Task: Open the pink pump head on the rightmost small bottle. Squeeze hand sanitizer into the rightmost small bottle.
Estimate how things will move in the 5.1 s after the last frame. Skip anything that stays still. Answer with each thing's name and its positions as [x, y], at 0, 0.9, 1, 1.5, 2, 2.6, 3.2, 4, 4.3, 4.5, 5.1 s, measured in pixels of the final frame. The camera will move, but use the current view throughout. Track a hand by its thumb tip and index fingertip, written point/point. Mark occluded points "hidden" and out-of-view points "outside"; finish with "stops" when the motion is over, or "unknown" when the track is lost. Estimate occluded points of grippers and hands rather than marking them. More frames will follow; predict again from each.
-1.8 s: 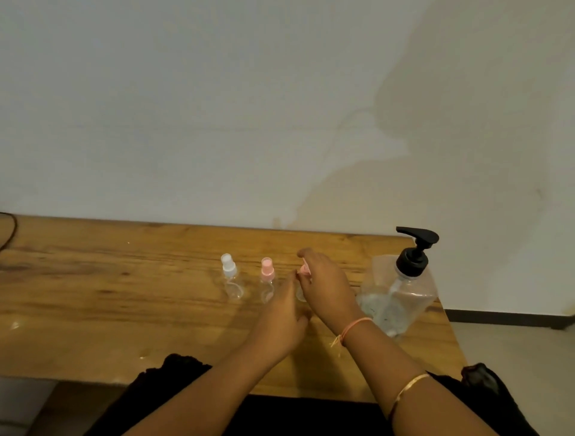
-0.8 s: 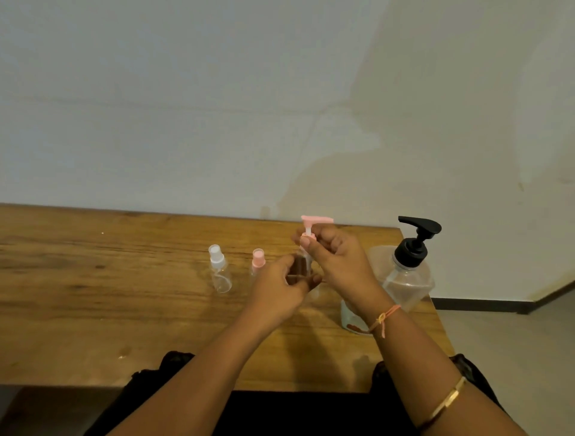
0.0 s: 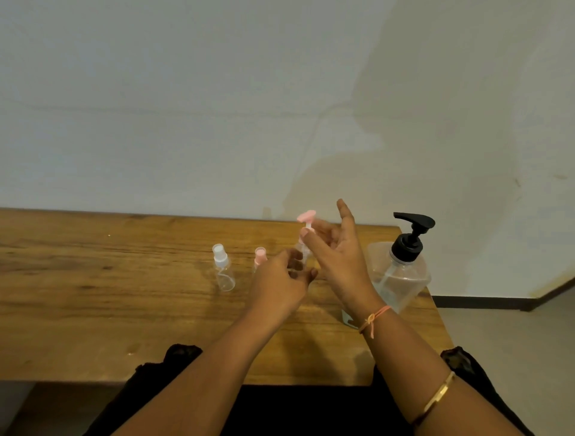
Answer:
pink pump head: [307, 225] [315, 229] [319, 231] [333, 218] [306, 288] [308, 300] [310, 319] stops
small clear bottle: [297, 261] [300, 265] [301, 265] [288, 278] [276, 300] [279, 301] [297, 281] [366, 231] [372, 228] stops
large sanitizer bottle with black pump: [396, 272] [396, 272] [396, 272] [396, 272] [396, 272] [396, 272] [396, 272] [393, 284] stops
left hand: [316, 263]/[304, 248] [312, 269]/[301, 253] [312, 269]/[301, 252] [293, 291]/[283, 274] [273, 324]/[266, 300] [279, 322]/[268, 301] [298, 290]/[296, 273] [382, 247]/[373, 217] [390, 245]/[380, 212] [395, 244]/[381, 210] [395, 246]/[386, 211]
right hand: [299, 231]/[335, 197] [297, 229]/[342, 186] [296, 233]/[335, 192] [317, 222]/[327, 190] [311, 286]/[308, 272] [303, 296]/[314, 284] [330, 253]/[327, 246] [430, 197]/[397, 218] [424, 195]/[389, 217] [419, 201]/[387, 215] [411, 208]/[381, 237]

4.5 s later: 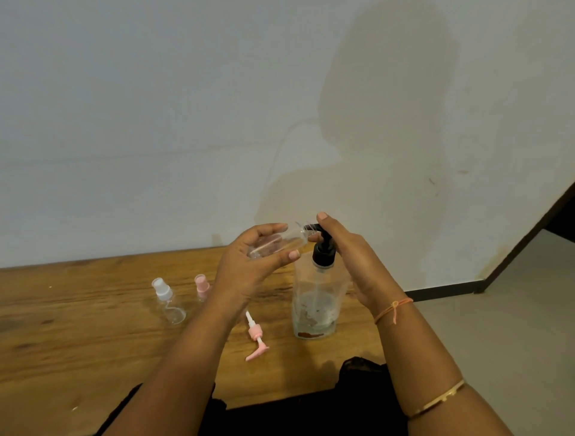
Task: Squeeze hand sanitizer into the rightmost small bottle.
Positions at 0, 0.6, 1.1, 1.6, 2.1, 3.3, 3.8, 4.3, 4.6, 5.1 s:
left hand: [299, 254]/[290, 225] [301, 256]/[295, 226] [301, 260]/[294, 228] [300, 257]/[292, 227] [300, 257]/[291, 227] [304, 259]/[295, 230] [302, 262]/[294, 234] [300, 257]/[291, 230] [300, 262]/[291, 237] [300, 261]/[289, 235]
right hand: [320, 213]/[301, 229] [316, 220]/[299, 249] [317, 228]/[301, 247] [321, 222]/[299, 247] [329, 214]/[297, 239] [319, 223]/[298, 243] [321, 233]/[305, 249] [323, 222]/[298, 241] [319, 225]/[301, 243] [315, 223]/[298, 246]

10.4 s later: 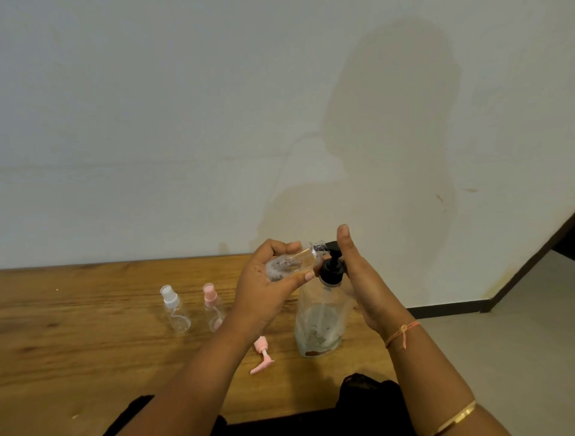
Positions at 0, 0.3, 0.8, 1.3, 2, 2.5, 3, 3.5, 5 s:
left hand: [313, 274]/[299, 255] [311, 279]/[299, 257] [315, 273]/[306, 234] [313, 276]/[306, 240] stops
right hand: [341, 230]/[307, 259] [325, 236]/[307, 264] [334, 232]/[308, 263] [330, 234]/[304, 260] [323, 238]/[313, 252] [332, 235]/[311, 251] [339, 230]/[311, 248] [330, 240]/[311, 252] [329, 237]/[312, 255]

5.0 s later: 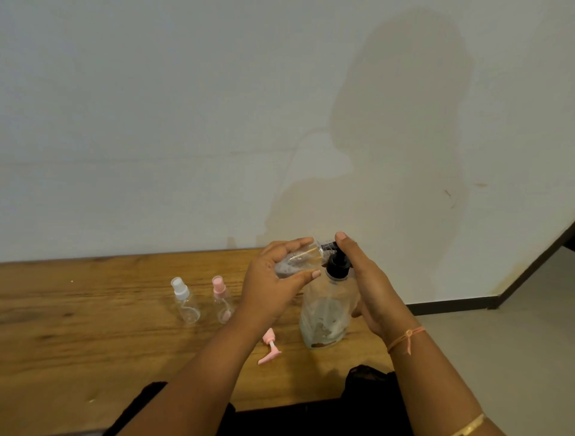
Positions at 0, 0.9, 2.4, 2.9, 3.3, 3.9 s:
right hand: [336, 230]/[319, 248] [345, 227]/[320, 244] [348, 221]/[319, 234] [335, 232]/[322, 248] [332, 229]/[315, 244] [344, 224]/[317, 237]

